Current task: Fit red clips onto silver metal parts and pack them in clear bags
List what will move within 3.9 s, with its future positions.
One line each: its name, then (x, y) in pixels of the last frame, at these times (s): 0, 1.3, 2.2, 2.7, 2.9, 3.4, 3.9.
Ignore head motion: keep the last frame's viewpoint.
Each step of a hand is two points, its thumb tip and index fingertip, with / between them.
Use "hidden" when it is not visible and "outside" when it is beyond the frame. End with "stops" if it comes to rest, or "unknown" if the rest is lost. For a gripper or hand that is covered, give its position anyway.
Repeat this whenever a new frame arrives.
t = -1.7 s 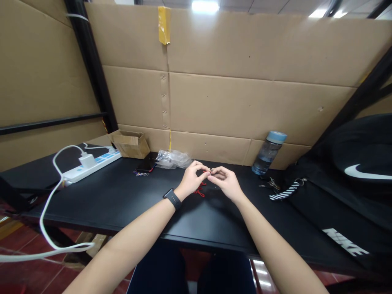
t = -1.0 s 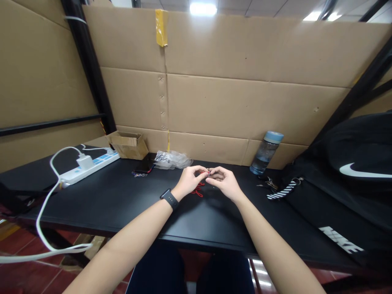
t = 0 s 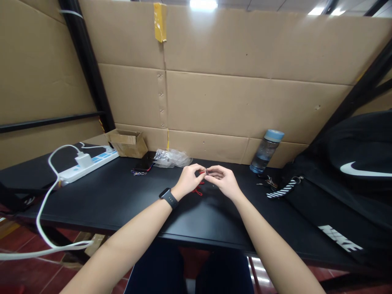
silver metal disc: (207, 171) (208, 173) (205, 174) (210, 191) (209, 191) (208, 192) hidden
red clip: hidden (207, 174) (210, 175) (213, 188) (212, 188) (211, 188) hidden
small clear plastic bag: (178, 157) (178, 157) (178, 157) (178, 157) (176, 156) (175, 147) (211, 168)
left hand: (205, 174)/(207, 175) (209, 176)/(209, 177) (208, 183)/(209, 172) (184, 171)/(186, 169) (185, 170)/(185, 167) (181, 155)/(180, 151) (206, 173)/(210, 172)
right hand: (206, 179)/(207, 171) (209, 176)/(209, 179) (214, 175)/(215, 177) (216, 187)/(217, 189) (216, 188)/(212, 186) (212, 189)/(209, 190) (224, 175)/(223, 177)

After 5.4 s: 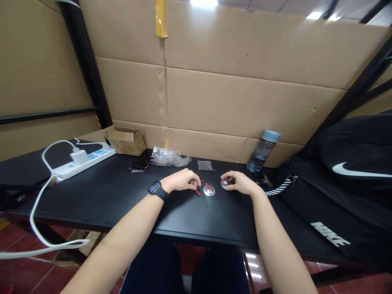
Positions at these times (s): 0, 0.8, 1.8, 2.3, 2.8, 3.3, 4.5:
silver metal disc: (225, 181) (224, 176) (210, 168) (208, 170) stops
left hand: (195, 189)/(200, 188) (202, 197)/(201, 195) (207, 171)/(208, 173) (205, 170)/(205, 171) stops
right hand: (226, 189)/(222, 180) (224, 182)/(221, 174) (206, 176)/(211, 164) (205, 177)/(211, 171) (204, 177)/(210, 173) (204, 178)/(210, 173) (209, 171)/(206, 172)

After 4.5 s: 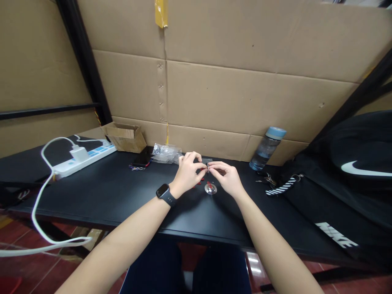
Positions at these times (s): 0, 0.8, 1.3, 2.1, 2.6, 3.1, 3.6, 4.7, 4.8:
silver metal disc: (211, 189) (211, 189) (211, 189) (211, 175) (210, 169) (210, 169) (219, 166) (229, 164) (231, 164)
red clip: (211, 186) (211, 186) (211, 186) (218, 171) (215, 166) hidden hidden (226, 163) (228, 162)
silver metal disc: (208, 168) (206, 167) (204, 174) (204, 171) (208, 169) (208, 169) (216, 166) (227, 166) (230, 166)
red clip: (206, 169) (209, 172) (208, 174) (201, 169) (204, 166) (202, 167) (213, 169) (226, 167) (229, 166)
left hand: (207, 169)/(206, 170) (207, 166)/(212, 163) (205, 176)/(208, 177) (203, 169)/(205, 171) (207, 167)/(207, 168) (208, 167)/(208, 168) (209, 169)/(214, 167) (213, 169)/(214, 171) (213, 165)/(216, 167)
right hand: (211, 170)/(208, 170) (212, 173)/(211, 176) (213, 173)/(212, 174) (213, 174)/(214, 175) (212, 170)/(213, 171) (210, 171)/(209, 161) (221, 165)/(217, 159) (232, 160)/(229, 155) (233, 160)/(230, 154)

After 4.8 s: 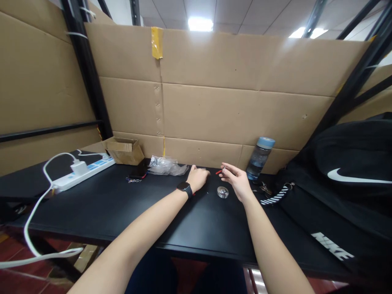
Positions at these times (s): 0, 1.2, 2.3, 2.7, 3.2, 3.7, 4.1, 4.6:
silver metal disc: (222, 174) (218, 179) (228, 167) (222, 184) (213, 226) (212, 224) stops
red clip: (219, 172) (216, 179) (229, 166) (225, 184) (218, 223) stops
small clear plastic bag: (202, 169) (205, 175) (206, 171) (196, 226) (173, 208) (173, 208) (173, 208) (180, 216)
silver metal disc: (221, 176) (218, 180) (227, 168) (221, 185) (213, 228) stops
left hand: (207, 175)/(210, 178) (213, 187)/(214, 184) (205, 174)/(206, 175) (197, 230)/(211, 231) (190, 243)/(202, 241) (188, 244)/(197, 242) (186, 236)/(194, 227) (189, 244)/(198, 230)
right hand: (223, 170)/(222, 164) (215, 183)/(215, 181) (222, 169)/(224, 166) (222, 189)/(223, 182) (214, 235)/(213, 225) (212, 233)/(212, 223) stops

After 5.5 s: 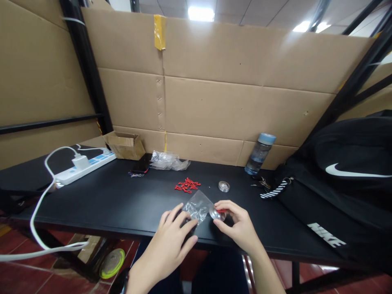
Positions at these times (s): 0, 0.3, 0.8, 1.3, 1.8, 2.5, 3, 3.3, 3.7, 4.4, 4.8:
silver metal disc: (217, 212) (220, 211) (218, 213) (213, 223) (217, 227) (210, 224) (211, 227) (208, 227) (202, 217) (205, 232) (203, 221)
red clip: (222, 211) (225, 210) (223, 212) (217, 221) (221, 224) (215, 221) (214, 225) (210, 225) (206, 218) (203, 219) (201, 219)
small clear plastic bag: (197, 207) (199, 211) (201, 213) (199, 211) (198, 213) (197, 213) (201, 216) (201, 216) (201, 221) (201, 226) (203, 222)
silver metal disc: (216, 214) (219, 212) (218, 215) (212, 225) (216, 228) (210, 225) hidden hidden hidden hidden hidden
left hand: (194, 236)/(199, 221) (198, 242)/(204, 230) (203, 251)/(207, 235) (205, 246)/(210, 233) (202, 239)/(209, 229) (202, 244)/(212, 234) (203, 252)/(216, 246) (201, 249)/(214, 243) (198, 251)/(212, 249) (195, 238)/(204, 226) (196, 226)/(200, 224)
right hand: (218, 220)/(217, 212) (220, 218)/(220, 210) (218, 220)/(218, 212) (215, 234)/(213, 220) (218, 236)/(215, 228) (211, 229)/(208, 223) (212, 232)/(215, 233) (214, 231)/(213, 236) (212, 221)/(208, 216) (208, 235)/(201, 223) (212, 222)/(207, 225)

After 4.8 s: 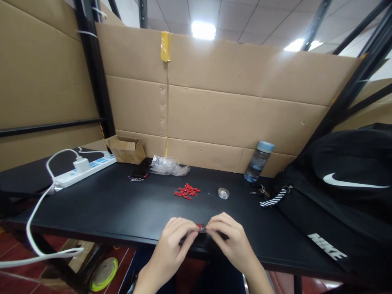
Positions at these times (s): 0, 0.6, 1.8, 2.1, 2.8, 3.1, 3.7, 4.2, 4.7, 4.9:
silver metal disc: (202, 229) (204, 236) (200, 238) (200, 231) (212, 169) (210, 172) stops
red clip: (200, 226) (202, 229) (199, 233) (198, 233) (212, 169) (209, 171) stops
small clear plastic bag: (202, 229) (204, 239) (200, 237) (200, 230) (211, 170) stops
left hand: (195, 234)/(199, 232) (189, 231)/(194, 235) (194, 244)/(199, 232) (194, 236)/(199, 235) (168, 209)/(172, 200) (172, 214)/(178, 211) (179, 219)/(185, 208) (185, 208)/(191, 199) (189, 201)/(195, 199) (192, 198)/(196, 197)
right hand: (212, 230)/(206, 233) (216, 231)/(210, 238) (210, 247)/(203, 235) (210, 236)/(206, 225) (215, 173)/(215, 169) (212, 173)/(214, 172) (218, 199)/(214, 187) (226, 199)/(220, 189) (225, 193)/(220, 184) (224, 192)/(220, 184)

